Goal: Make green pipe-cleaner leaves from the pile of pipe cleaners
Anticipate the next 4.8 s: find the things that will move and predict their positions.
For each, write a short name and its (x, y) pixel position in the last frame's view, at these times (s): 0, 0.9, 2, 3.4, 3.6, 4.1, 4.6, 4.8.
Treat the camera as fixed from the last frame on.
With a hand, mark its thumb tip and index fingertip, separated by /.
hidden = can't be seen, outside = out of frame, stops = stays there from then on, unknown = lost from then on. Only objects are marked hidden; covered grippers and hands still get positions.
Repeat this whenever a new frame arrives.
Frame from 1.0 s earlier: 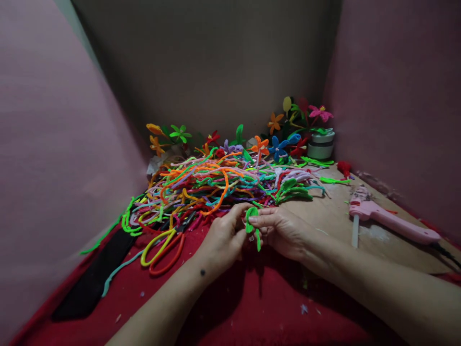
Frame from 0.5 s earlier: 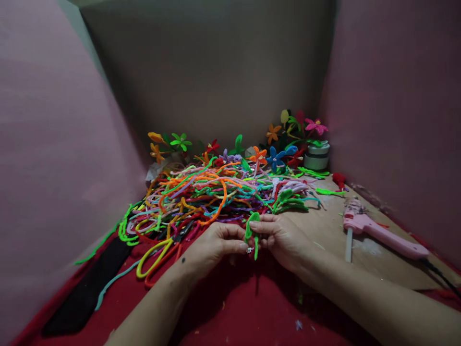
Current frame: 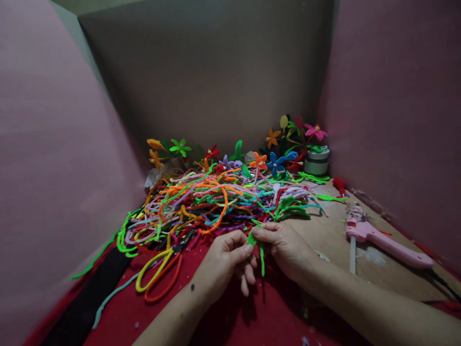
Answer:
green pipe-cleaner leaf: (255, 238) (248, 224) (250, 232) (248, 227) (251, 230) (257, 237) (257, 239) (257, 241)
left hand: (255, 247)/(252, 256) (249, 238)/(245, 242) (248, 245)/(246, 244) (251, 241)/(251, 238) (253, 241)/(252, 238) (253, 247)/(255, 250) (256, 247)/(255, 252) (260, 253)/(256, 263)
right hand: (252, 231)/(256, 239) (254, 231)/(257, 233) (253, 245)/(251, 250) (253, 234)/(256, 243) (251, 241)/(254, 248) (257, 226)/(259, 234) stops

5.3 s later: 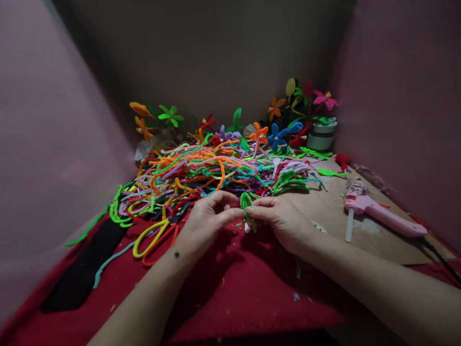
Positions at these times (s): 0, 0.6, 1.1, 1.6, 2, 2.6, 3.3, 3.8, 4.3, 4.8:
green pipe-cleaner leaf: (246, 205) (243, 216) (244, 220) (249, 203) (251, 205) (248, 202) (251, 201) (254, 207) (249, 203) (249, 209)
left hand: (247, 212)/(244, 207) (245, 210)/(243, 217) (242, 207)/(241, 218) (253, 216)/(247, 214) (243, 218)/(244, 202) (249, 208)/(250, 214) (247, 213)/(250, 212) (247, 218)/(251, 219) (250, 211)/(246, 216) (251, 218)/(249, 224)
right hand: (245, 212)/(251, 218) (242, 226)/(245, 233) (242, 225)/(256, 235) (248, 210)/(254, 217) (247, 213)/(258, 222) (249, 210)/(252, 220) (254, 212)/(258, 217) (254, 220)/(254, 220) (252, 204)/(252, 207) (252, 204)/(252, 212)

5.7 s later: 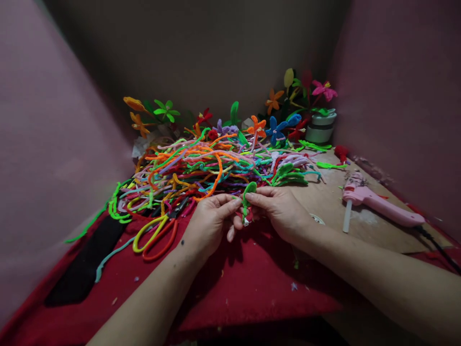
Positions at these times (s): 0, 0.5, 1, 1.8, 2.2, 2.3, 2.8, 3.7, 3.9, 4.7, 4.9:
left hand: (243, 201)/(244, 208) (246, 205)/(243, 208) (251, 215)/(247, 206) (255, 224)/(251, 228) (247, 205)/(242, 207) (246, 205)/(242, 209) (243, 207)/(244, 216) (250, 213)/(251, 219) (243, 205)/(243, 210) (242, 201)/(243, 206) (239, 201)/(247, 212)
right hand: (246, 196)/(250, 205) (243, 204)/(250, 211) (244, 205)/(254, 213) (248, 199)/(255, 208) (245, 206)/(252, 211) (244, 208)/(251, 211) (248, 213)/(256, 217) (243, 204)/(253, 208) (243, 203)/(251, 206) (246, 197)/(253, 202) (247, 200)/(250, 206)

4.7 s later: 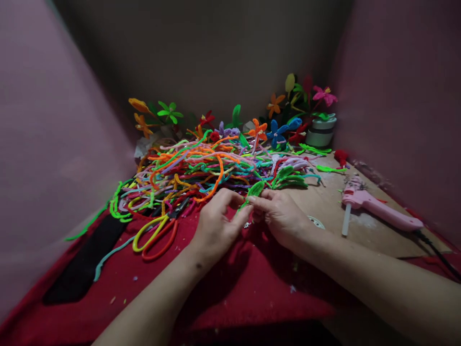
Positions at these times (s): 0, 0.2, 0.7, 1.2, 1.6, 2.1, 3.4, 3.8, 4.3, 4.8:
green pipe-cleaner leaf: (254, 192) (253, 192) (252, 194) (252, 194) (254, 190) (250, 190) (274, 166) (287, 170) (285, 167) (282, 174)
left hand: (242, 201)/(243, 206) (240, 201)/(247, 212) (246, 212)/(254, 225) (248, 215)/(244, 226) (248, 208)/(253, 218) (252, 209)/(250, 220) (271, 172)/(270, 180) (287, 175)/(282, 177) (279, 174)/(277, 178) (266, 193)/(268, 196)
right hand: (247, 198)/(254, 203) (247, 200)/(250, 206) (247, 205)/(250, 206) (245, 204)/(249, 210) (247, 200)/(251, 206) (245, 203)/(248, 209) (237, 236)/(237, 246) (235, 237)/(235, 246) (236, 235)/(233, 242) (236, 243)/(240, 255)

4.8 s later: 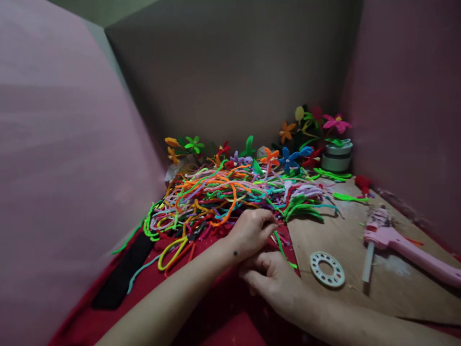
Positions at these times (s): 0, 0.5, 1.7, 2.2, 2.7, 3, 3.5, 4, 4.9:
long green pipe cleaner: (203, 181) (203, 181) (203, 181) (203, 181) (196, 184) (206, 173) (231, 171) (255, 125) (226, 212)
left hand: (278, 224)/(280, 227) (192, 190)/(193, 186) (209, 211)/(215, 198) (210, 212)/(215, 199) (209, 195)/(211, 187) (210, 180)/(212, 173) (230, 183)/(229, 178) (228, 177)/(228, 174) (183, 184)/(178, 184)
right hand: (248, 275)/(251, 290) (241, 276)/(242, 287) (234, 273)/(243, 285) unknown

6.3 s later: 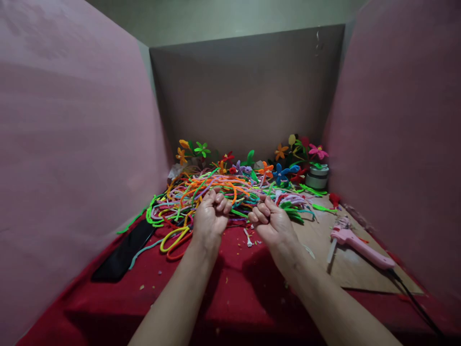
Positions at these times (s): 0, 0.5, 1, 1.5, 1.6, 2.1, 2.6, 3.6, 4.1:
long green pipe cleaner: (239, 213) (243, 220) (249, 225) (249, 207) (247, 206) (250, 203) (242, 204) (245, 200) (241, 214)
left hand: (216, 191)/(217, 191) (224, 194)/(226, 194) (255, 194)/(252, 195) (245, 183)/(242, 189) (243, 182)/(240, 190) (241, 192)/(240, 192) (250, 209)/(248, 212) (254, 212)/(244, 220) (236, 194)/(231, 203)
right hand: (265, 194)/(264, 198) (266, 198)/(266, 202) (257, 206)/(255, 213) (247, 218)/(245, 220) (245, 219)/(247, 222) (250, 214)/(252, 222) (252, 218)/(250, 220) (248, 221)/(251, 227) (246, 229)/(252, 236)

